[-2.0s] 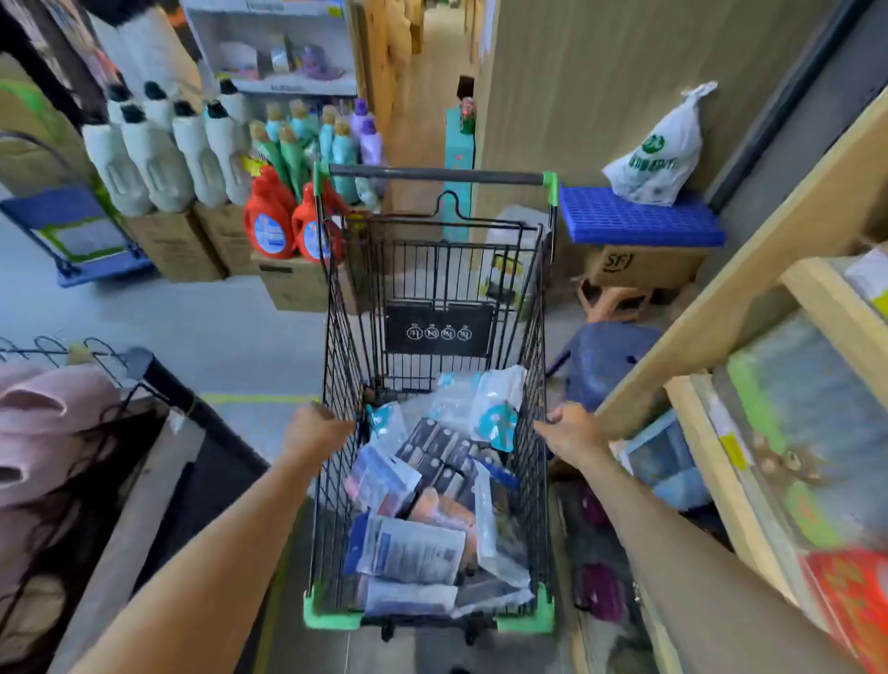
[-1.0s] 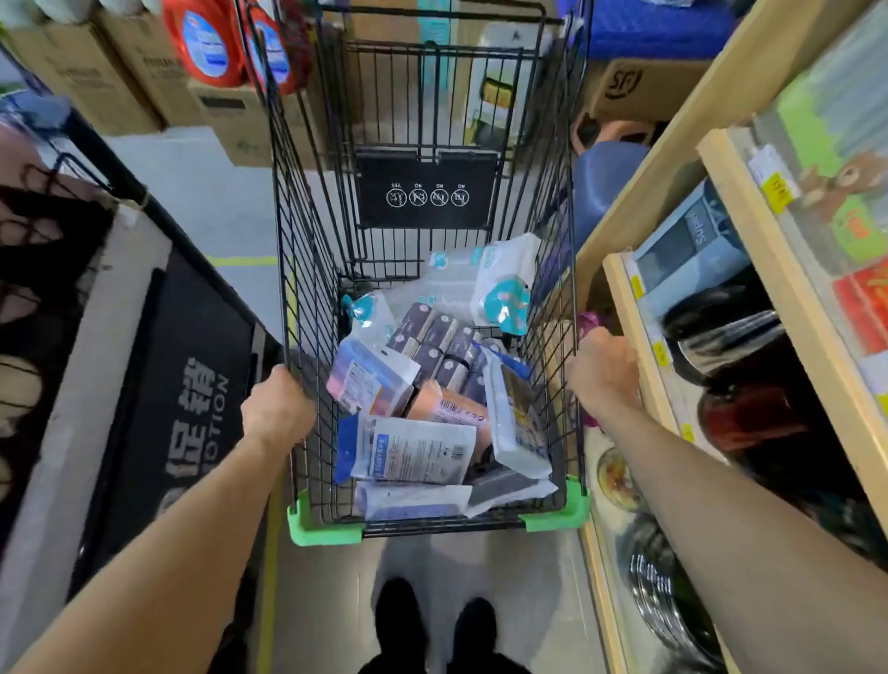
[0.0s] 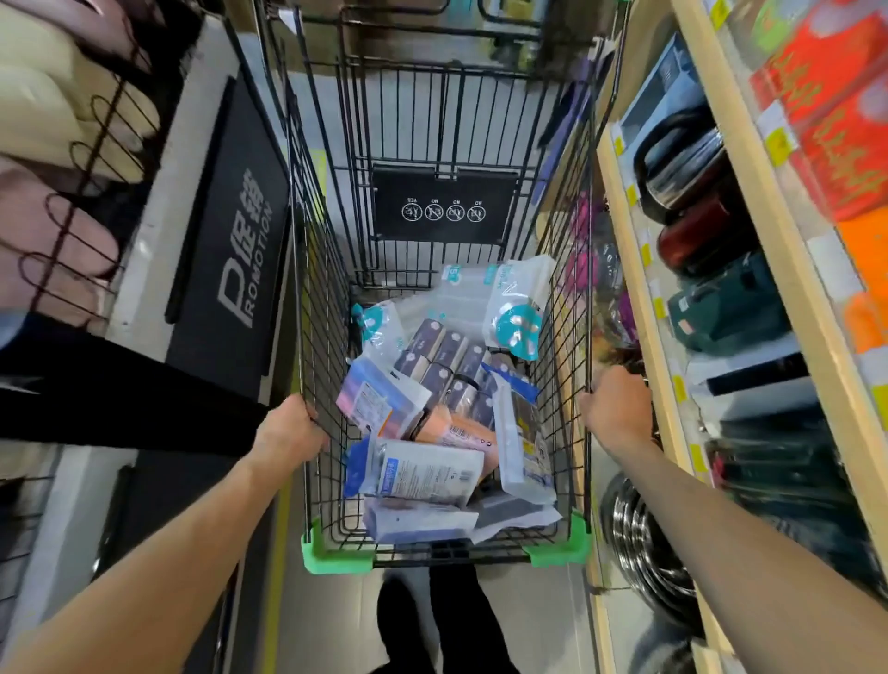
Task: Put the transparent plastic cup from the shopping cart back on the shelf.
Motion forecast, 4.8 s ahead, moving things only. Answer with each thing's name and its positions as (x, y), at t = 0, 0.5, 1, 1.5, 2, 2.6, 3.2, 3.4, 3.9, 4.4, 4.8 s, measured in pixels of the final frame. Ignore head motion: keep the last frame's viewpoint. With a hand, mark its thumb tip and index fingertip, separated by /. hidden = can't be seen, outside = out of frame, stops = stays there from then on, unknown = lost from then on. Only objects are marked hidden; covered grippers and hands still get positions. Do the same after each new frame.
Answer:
black wire shopping cart: (444, 299) (445, 356) stops
pack of transparent plastic cups: (493, 303) (508, 335) (488, 331) (494, 322) (703, 306) outside outside outside outside outside outside
pack of transparent plastic cups: (388, 327) (388, 327) (413, 350) (392, 351) (493, 136) outside outside outside outside outside outside
left hand: (319, 429)/(312, 423) (404, 327)/(399, 336) (407, 369)/(396, 343) (427, 382)/(415, 359) (496, 257)/(480, 239) (821, 373)/(801, 361) (840, 446)/(833, 438) (833, 463)/(841, 458) outside (883, 543)/outside outside
right hand: (591, 394)/(596, 405) (501, 376)/(506, 381) (494, 359)/(498, 361) (485, 354)/(513, 365) (667, 352)/(698, 368) outside outside outside outside outside outside

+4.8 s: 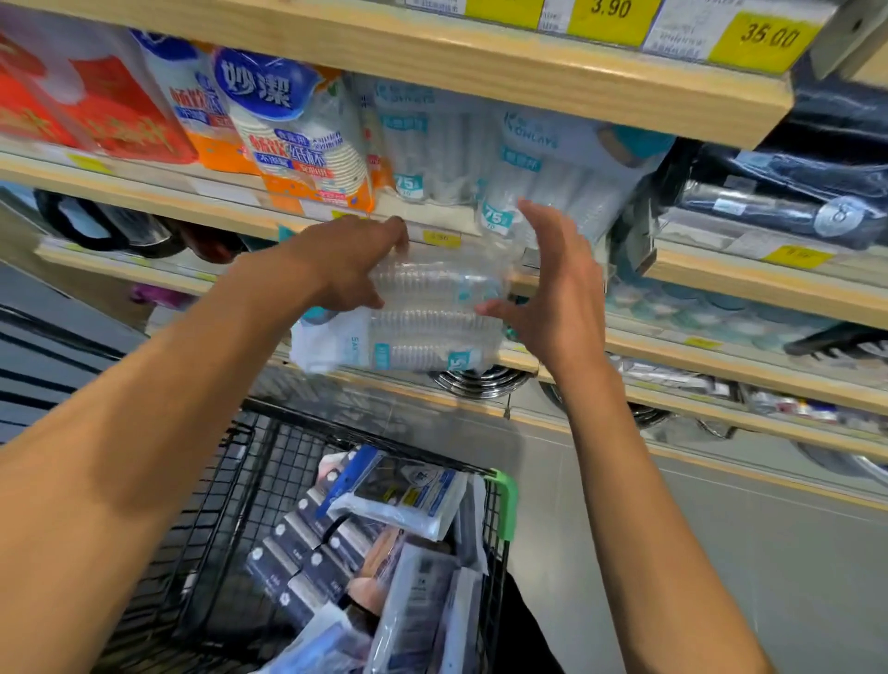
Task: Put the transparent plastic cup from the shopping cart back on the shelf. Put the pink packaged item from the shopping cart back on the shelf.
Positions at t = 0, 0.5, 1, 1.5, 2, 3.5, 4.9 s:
black wire shopping cart: (257, 521) (257, 521) (257, 521) (257, 521) (257, 521) (370, 565) (670, 672)
pack of transparent plastic cups: (402, 308) (437, 227) (421, 160) (428, 148) (430, 147) (481, 216) (481, 216)
dark purple multipack: (312, 556) (312, 556) (312, 556) (312, 556) (312, 556) (312, 556) (674, 630)
clear pack with blue top and yellow label: (398, 491) (398, 491) (398, 491) (398, 491) (398, 491) (398, 491) (802, 607)
left hand: (381, 304)/(402, 246) (382, 252)/(362, 218) (372, 217)/(354, 197) (376, 183)/(361, 183) (387, 182)/(370, 199) outside outside
right hand: (470, 310)/(520, 213) (460, 275)/(479, 266) (446, 175)/(485, 192) (445, 170)/(498, 199) (483, 202)/(508, 217) (560, 512)/(560, 498) outside/(827, 659)

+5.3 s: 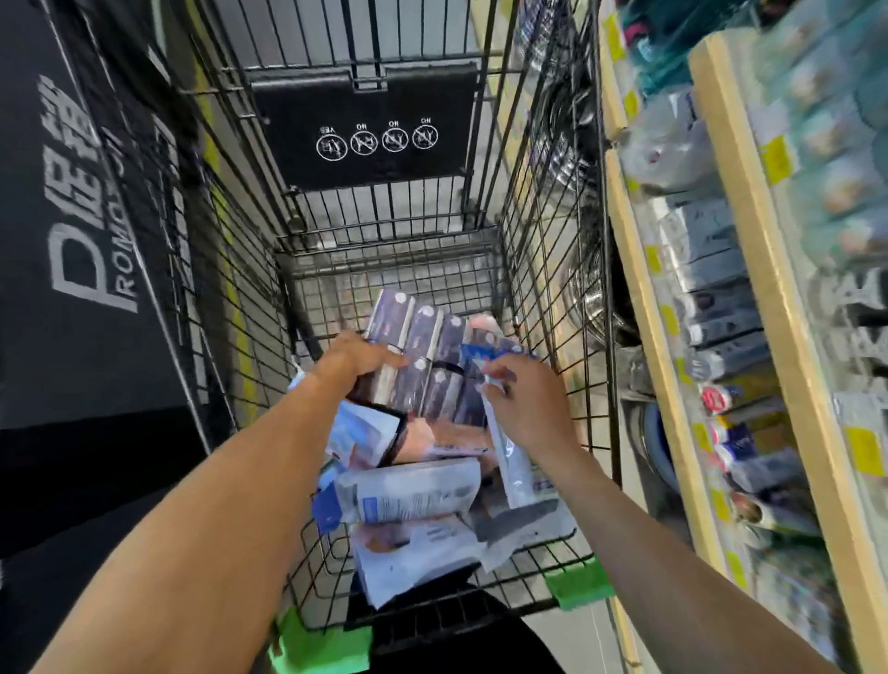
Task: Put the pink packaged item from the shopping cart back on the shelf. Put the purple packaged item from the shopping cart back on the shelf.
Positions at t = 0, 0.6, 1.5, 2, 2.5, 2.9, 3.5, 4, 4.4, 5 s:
pink and blue garbage bag pack: (483, 331) (483, 331) (444, 351) (409, 354) (616, 382) hidden hidden outside outside hidden
dark purple multipack: (427, 359) (379, 253) (363, 267) stops
clear pack with blue top and yellow label: (513, 438) (514, 407) (509, 386) stops
left hand: (411, 360)/(356, 343) (344, 247)/(325, 247) (373, 413)/(379, 412) (366, 414)/(351, 407) (383, 280)/(356, 286) (712, 205)/(707, 174) outside outside outside (505, 145)/(524, 138)
right hand: (486, 383)/(486, 373) (491, 314)/(490, 301) (471, 352)/(486, 327) (469, 312)/(474, 289) (652, 227)/(651, 212) outside outside outside outside (666, 192)/(659, 185)

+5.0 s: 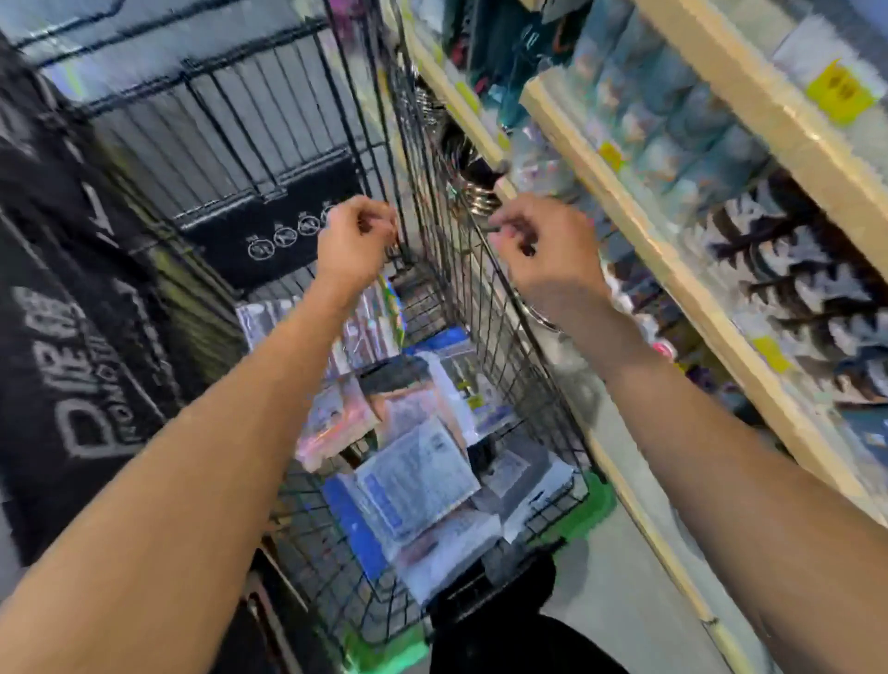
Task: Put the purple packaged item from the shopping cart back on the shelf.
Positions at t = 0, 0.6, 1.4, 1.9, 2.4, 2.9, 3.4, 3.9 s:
dark purple multipack: (340, 331) (309, 334) (326, 317) (568, 368) outside outside outside outside
left hand: (383, 233)/(393, 225) (295, 353)/(257, 364) (282, 322)/(267, 297) (453, 298)/(417, 222) outside outside outside outside
right hand: (496, 235)/(492, 230) (394, 385)/(390, 383) (424, 328)/(433, 329) (589, 425)/(602, 421) outside outside outside outside

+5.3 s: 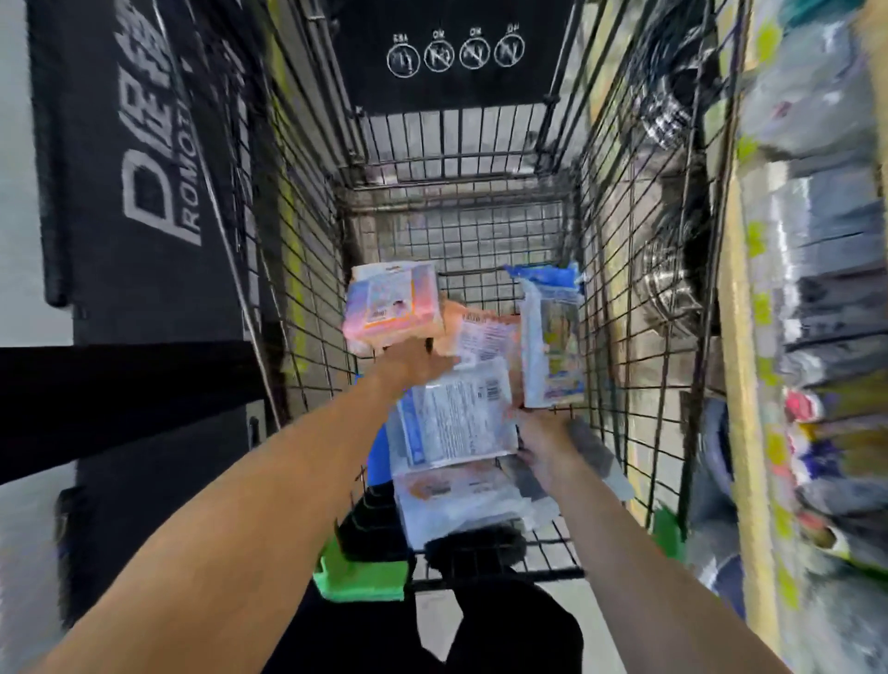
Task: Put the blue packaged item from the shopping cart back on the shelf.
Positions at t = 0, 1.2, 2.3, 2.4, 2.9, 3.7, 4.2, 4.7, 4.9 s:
blue and dark green garbage bag pack: hidden (430, 414) (430, 414) (434, 408) (431, 403) outside hidden hidden hidden
white pouch with blue header: (448, 414) (439, 356) (427, 320) (429, 304) stops
left hand: (459, 357)/(441, 354) (409, 343)/(433, 304) (424, 333)/(442, 351) (430, 344)/(446, 363) (392, 384)/(386, 386) (660, 245)/(645, 188) unknown
right hand: (493, 402)/(497, 411) (508, 343)/(508, 320) (459, 393)/(473, 400) (453, 385)/(462, 386) (425, 375)/(453, 387) outside/(859, 429) outside unknown

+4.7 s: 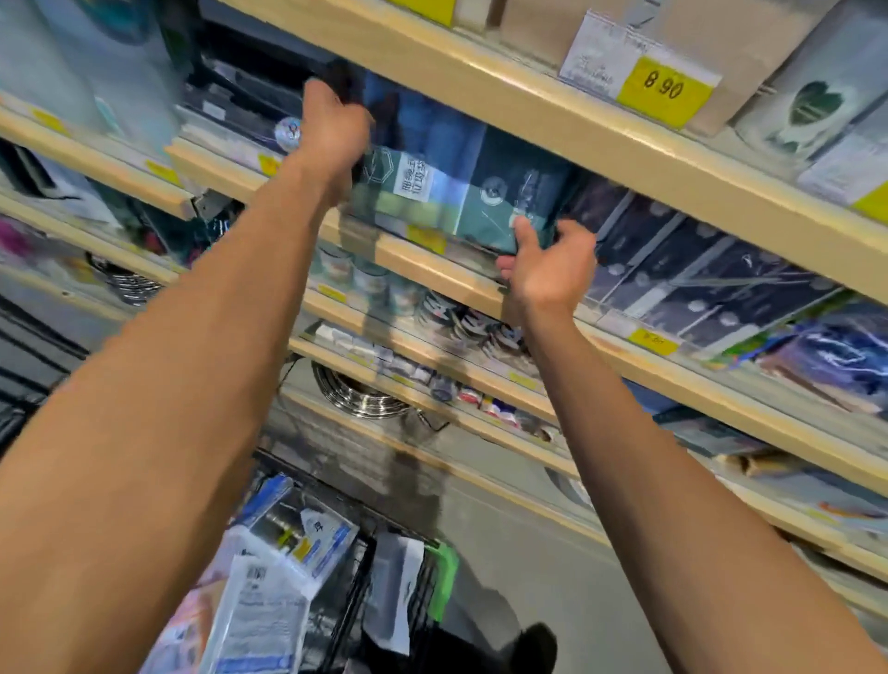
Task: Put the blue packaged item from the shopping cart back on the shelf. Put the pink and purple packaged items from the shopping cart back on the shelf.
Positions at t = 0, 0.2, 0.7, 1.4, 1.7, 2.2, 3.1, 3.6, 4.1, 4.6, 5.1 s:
black wire shopping cart: (264, 556) (264, 556) (264, 556) outside outside outside outside outside stops
blue and dark green garbage bag pack: (458, 174) (467, 173) (477, 179) hidden hidden hidden hidden hidden hidden hidden hidden
left hand: (366, 124)/(354, 101) (382, 140)/(366, 114) (377, 245)/(369, 226) outside outside outside outside outside outside outside outside
right hand: (517, 210)/(541, 225) (529, 236)/(538, 249) (482, 319)/(482, 292) (378, 516)/(385, 515) (393, 551)/(401, 550) (494, 663)/(501, 645) outside outside outside outside outside

